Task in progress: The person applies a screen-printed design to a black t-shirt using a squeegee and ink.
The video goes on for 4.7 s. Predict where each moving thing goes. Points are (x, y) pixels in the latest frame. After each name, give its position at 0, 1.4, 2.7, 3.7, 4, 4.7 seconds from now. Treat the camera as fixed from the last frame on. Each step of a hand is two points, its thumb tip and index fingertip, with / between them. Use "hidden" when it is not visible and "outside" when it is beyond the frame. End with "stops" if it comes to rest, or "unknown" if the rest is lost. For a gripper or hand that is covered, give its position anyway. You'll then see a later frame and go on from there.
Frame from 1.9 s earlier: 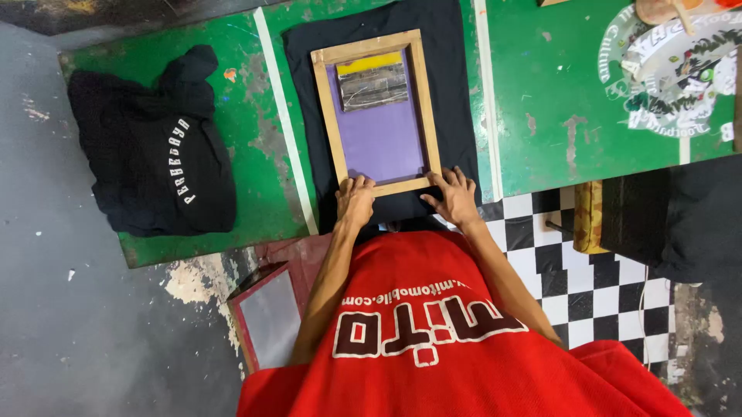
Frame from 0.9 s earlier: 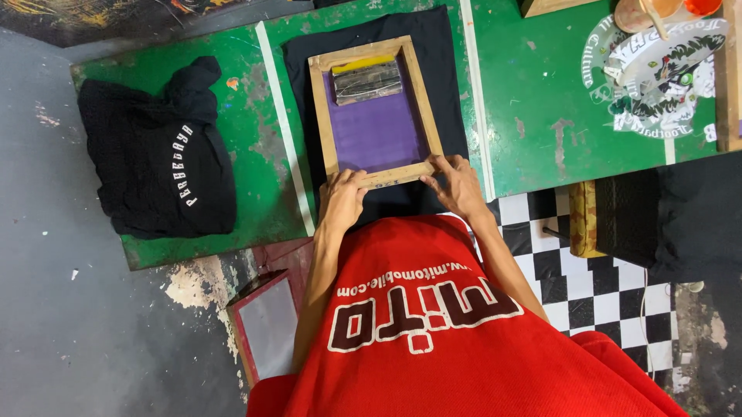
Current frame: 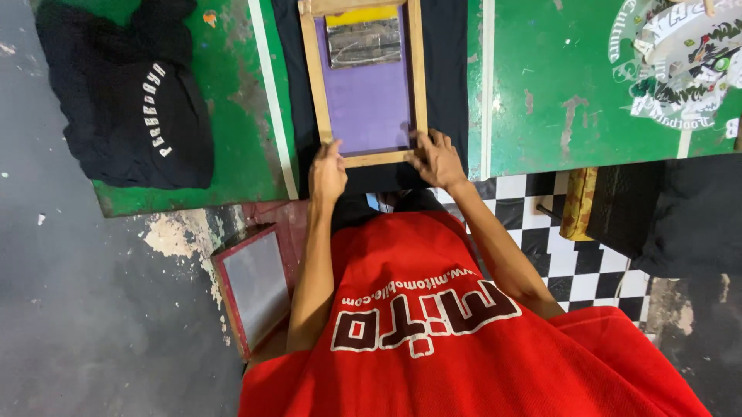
small wooden screen frame with purple mesh and squeegee: (365, 76) (424, 110) (600, 119) (519, 103) stops
plain black t-shirt: (444, 81) (444, 81) (444, 81) (444, 81) (334, 99) (343, 112)
left hand: (339, 162)/(341, 143) (365, 148)/(346, 141) (500, 134)/(482, 124) (316, 161)/(302, 155) (297, 145)/(285, 138) (268, 128)/(260, 122)
right hand: (407, 158)/(413, 134) (452, 132)/(469, 121) (595, 125)/(611, 118) (419, 146)/(432, 143) (418, 116)/(442, 103) (418, 135)/(415, 146)

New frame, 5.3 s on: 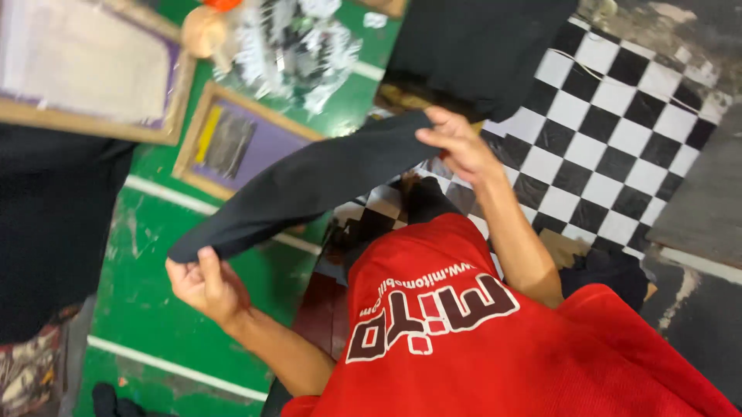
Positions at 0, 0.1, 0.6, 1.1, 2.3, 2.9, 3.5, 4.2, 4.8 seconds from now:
plain black t-shirt: (313, 180) (362, 144) (570, 76) outside stops
left hand: (206, 247)/(193, 244) (250, 197)/(237, 189) (454, 8)/outside outside (483, 84)/(465, 79) (396, 235)/(380, 226) (378, 298)/(361, 292) (335, 310)/(333, 305) (301, 329)/(303, 324)
right hand: (423, 135)/(420, 124) (490, 117)/(490, 101) outside outside (514, 42)/(505, 48) (422, 169)/(414, 171) (383, 255)/(379, 255) (309, 311)/(303, 311) (271, 333)/(246, 314)

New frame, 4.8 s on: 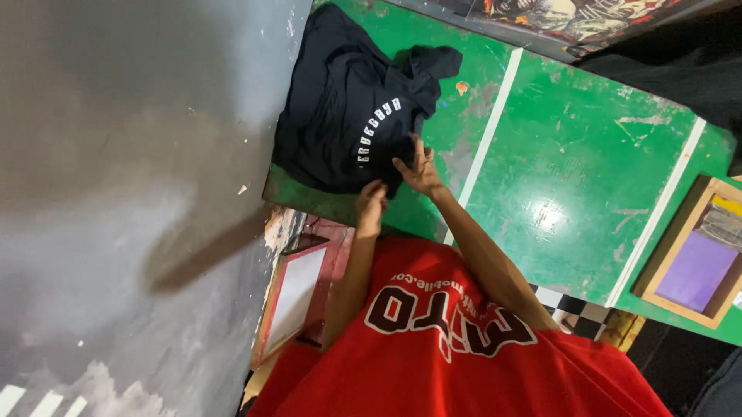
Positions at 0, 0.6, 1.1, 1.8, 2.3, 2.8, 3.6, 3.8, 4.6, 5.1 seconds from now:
black t-shirt with white arched lettering: (354, 107) (363, 106) (412, 141) (618, 272) (628, 240) (652, 237) (650, 233) (631, 223) (647, 242) (672, 250)
left hand: (380, 185)/(380, 185) (419, 207)/(421, 206) (425, 198)/(425, 198) (548, 258)/(552, 242) (567, 241)/(562, 231) (603, 271)/(634, 253) (601, 162)/(612, 154) (577, 137)/(588, 128) (619, 206)/(581, 216) (638, 270)/(636, 258)
right hand: (393, 161)/(413, 131) (384, 182)/(377, 163) (520, 199)/(497, 187) (591, 278)/(601, 260) (615, 262)/(628, 252) (603, 269)/(612, 256) (618, 298)/(622, 294) (605, 285)/(617, 291) (635, 270)/(634, 264) (644, 272)/(640, 266)

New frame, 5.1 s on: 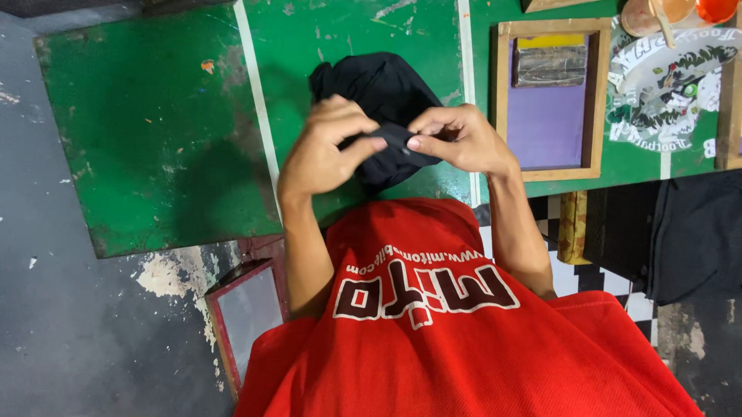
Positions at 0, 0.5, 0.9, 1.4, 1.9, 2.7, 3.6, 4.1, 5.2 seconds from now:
black t-shirt with white arched lettering: (377, 110) (380, 114) (372, 114) (400, 94) (399, 104) (388, 111) (391, 84) (389, 85) (396, 106)
left hand: (381, 145)/(374, 135) (349, 128)/(349, 115) (316, 49)/(314, 29) (385, 80)/(363, 49) (388, 92)/(375, 104) (374, 110)/(383, 95) (384, 120)/(381, 105) (332, 122)/(323, 107) (367, 132)/(365, 148)
right hand: (413, 143)/(411, 139) (425, 141)/(426, 137) (415, 155)/(419, 160) (419, 147)/(420, 39) (417, 142)/(412, 53) (411, 132)/(386, 163) (383, 118)/(394, 97) (427, 110)/(436, 100) (415, 137)/(404, 131)

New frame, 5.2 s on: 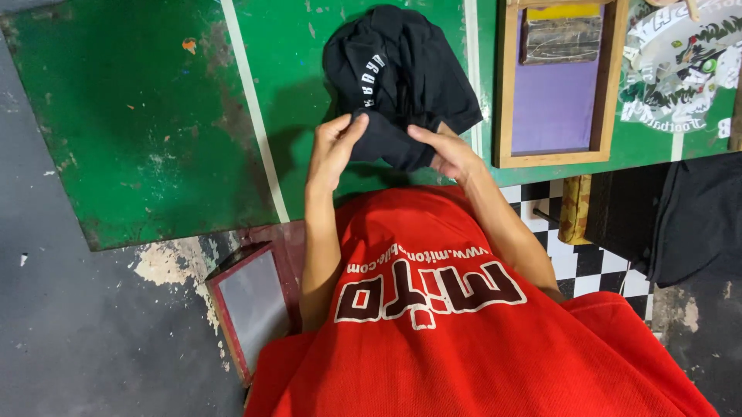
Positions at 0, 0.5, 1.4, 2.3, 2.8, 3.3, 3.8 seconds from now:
left hand: (365, 116)/(363, 133) (341, 116)/(350, 119) (393, 131)/(389, 125) (369, 123)/(369, 109) (388, 150)/(402, 100) (383, 110)/(372, 110) (403, 111)/(378, 51)
right hand: (417, 121)/(405, 113) (405, 116)/(414, 95) (424, 119)/(422, 116) (451, 81)/(446, 71) (404, 104)/(451, 42) (453, 48)/(450, 39) (418, 95)/(430, 83)

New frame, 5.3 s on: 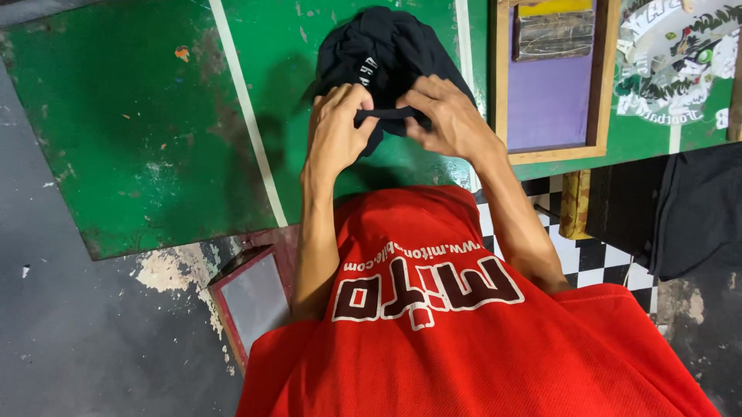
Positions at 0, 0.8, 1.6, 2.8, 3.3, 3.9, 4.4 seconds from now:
black t-shirt with white arched lettering: (388, 75) (391, 78) (381, 81) (384, 92) (391, 77) (384, 85) (376, 89)
left hand: (376, 116)/(365, 108) (367, 129)/(353, 117) (381, 157)/(373, 150) (360, 133)/(351, 125) (378, 124)/(375, 124) (376, 122)/(366, 123) (367, 121)/(360, 124)
right hand: (411, 124)/(402, 106) (394, 154)/(394, 140) (413, 86)/(414, 81) (445, 94)/(456, 88) (389, 131)/(383, 117) (387, 134)/(386, 130) (383, 138)/(384, 135)

